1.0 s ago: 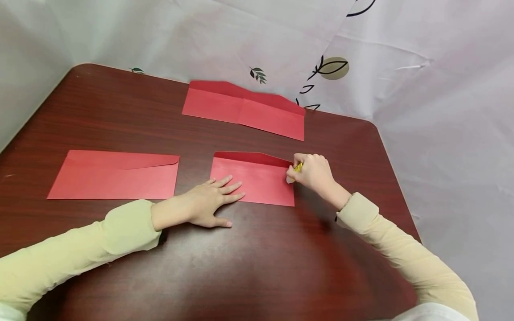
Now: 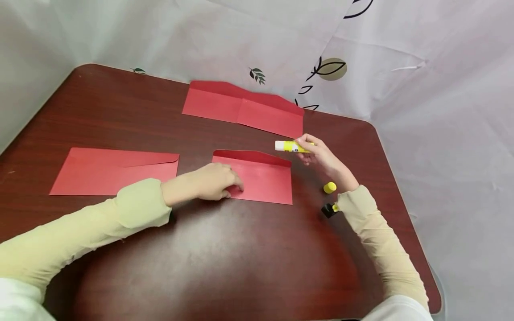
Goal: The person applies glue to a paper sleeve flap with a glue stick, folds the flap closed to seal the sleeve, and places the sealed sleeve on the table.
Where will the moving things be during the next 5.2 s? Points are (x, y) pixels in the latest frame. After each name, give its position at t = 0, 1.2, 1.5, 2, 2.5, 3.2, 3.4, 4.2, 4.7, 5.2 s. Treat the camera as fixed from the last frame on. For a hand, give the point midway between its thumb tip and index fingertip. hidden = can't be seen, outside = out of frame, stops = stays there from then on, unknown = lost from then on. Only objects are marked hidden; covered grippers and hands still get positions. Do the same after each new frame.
yellow and white glue stick: (293, 146) (260, 140) (258, 146) (256, 152) (258, 152) (258, 155) (259, 155) (259, 155) (271, 157) (280, 158)
left hand: (232, 193) (241, 165) (240, 171) (248, 182) unknown
right hand: (295, 141) (256, 144) (253, 150) (250, 158) (252, 158) (253, 161) (254, 161) (254, 161) (266, 163) (275, 165)

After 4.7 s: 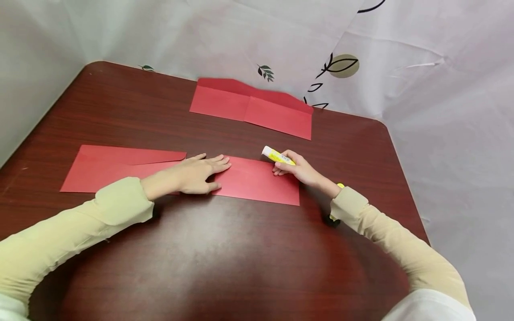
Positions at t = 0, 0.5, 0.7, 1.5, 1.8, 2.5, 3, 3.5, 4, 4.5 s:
yellow and white glue stick: (279, 157) (288, 158) (290, 159) (296, 154) (299, 153) (313, 153) (311, 156) (323, 158) (326, 159) (323, 163)
red paper envelope: (259, 181) (258, 181) (259, 180) (257, 181) (257, 181) (253, 175) (218, 162) (144, 154) (137, 163) (130, 173)
right hand: (273, 163) (283, 165) (285, 164) (291, 161) (295, 158) (308, 157) (308, 161) (320, 164) (323, 166) (320, 170)

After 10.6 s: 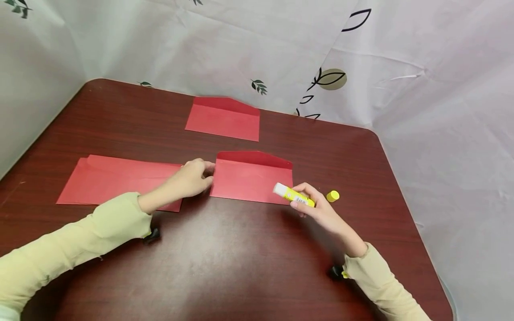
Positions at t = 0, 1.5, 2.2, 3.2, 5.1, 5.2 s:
yellow and white glue stick: (294, 195) (221, 152) (227, 152) (243, 155) (291, 163) (293, 164)
left hand: (210, 173) (237, 206) stops
right hand: (288, 200) (212, 150) (216, 153) (236, 157) (285, 164) (287, 165)

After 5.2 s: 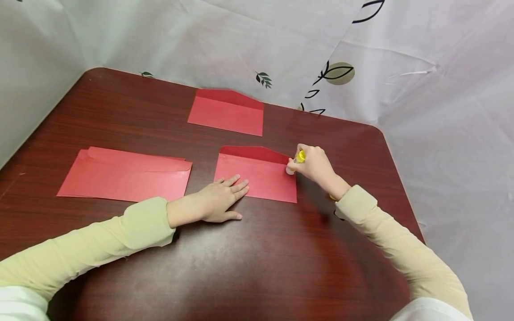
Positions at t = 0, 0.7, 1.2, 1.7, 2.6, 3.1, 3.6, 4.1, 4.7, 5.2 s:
yellow and white glue stick: (298, 160) (299, 162) (298, 162) (292, 162) (281, 160) (271, 158) (259, 156) (245, 154) (230, 151) (219, 150)
right hand: (292, 161) (293, 161) (291, 160) (285, 160) (273, 159) (263, 157) (252, 155) (236, 153) (221, 152) (210, 151)

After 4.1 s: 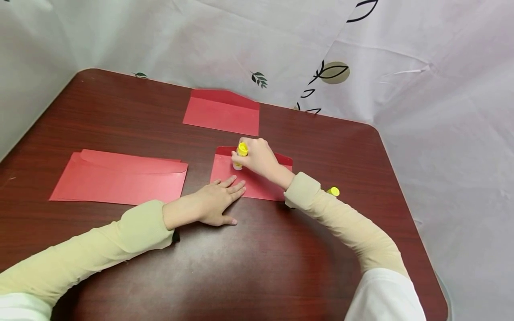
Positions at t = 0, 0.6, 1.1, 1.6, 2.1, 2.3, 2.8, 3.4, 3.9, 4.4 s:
yellow and white glue stick: (241, 154) (227, 151) (215, 151) (217, 150) (220, 147) (223, 149) (236, 152) (255, 156) (275, 159) (287, 162)
right hand: (232, 154) (217, 152) (206, 151) (207, 150) (211, 148) (214, 149) (228, 154) (247, 158) (267, 160) (278, 163)

